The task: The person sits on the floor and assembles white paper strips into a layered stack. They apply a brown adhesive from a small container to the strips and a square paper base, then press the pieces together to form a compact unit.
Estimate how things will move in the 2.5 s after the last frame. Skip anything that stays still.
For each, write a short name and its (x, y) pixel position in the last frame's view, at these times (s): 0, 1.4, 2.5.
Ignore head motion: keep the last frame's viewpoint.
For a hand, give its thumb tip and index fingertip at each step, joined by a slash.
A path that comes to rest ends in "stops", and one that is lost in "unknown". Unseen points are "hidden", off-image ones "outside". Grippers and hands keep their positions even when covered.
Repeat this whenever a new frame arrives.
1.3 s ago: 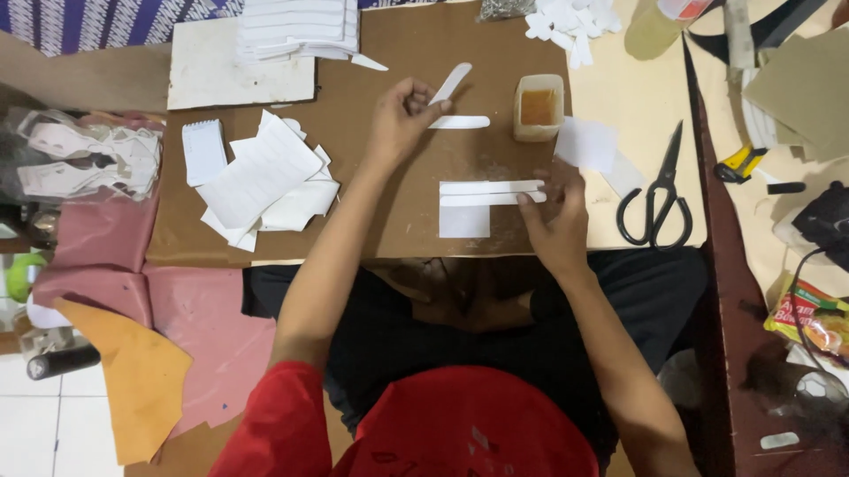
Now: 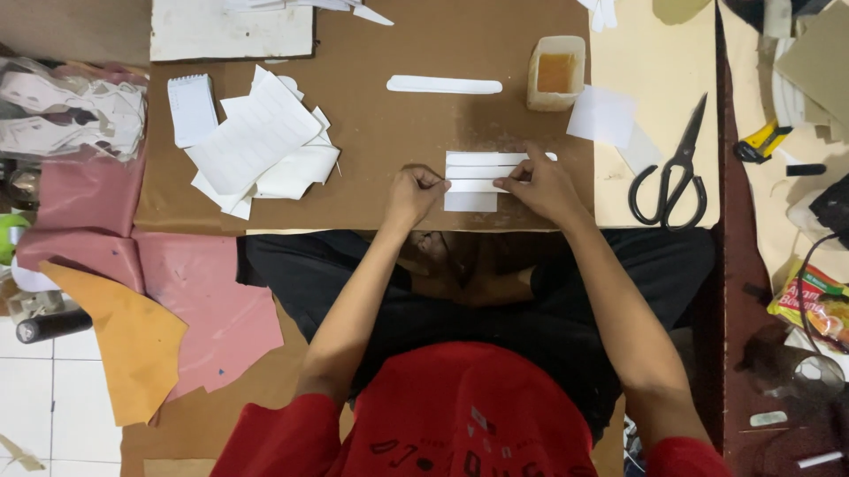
right hand: (501, 186)/(511, 155) (499, 188)/(511, 156) (481, 176)/(505, 126)

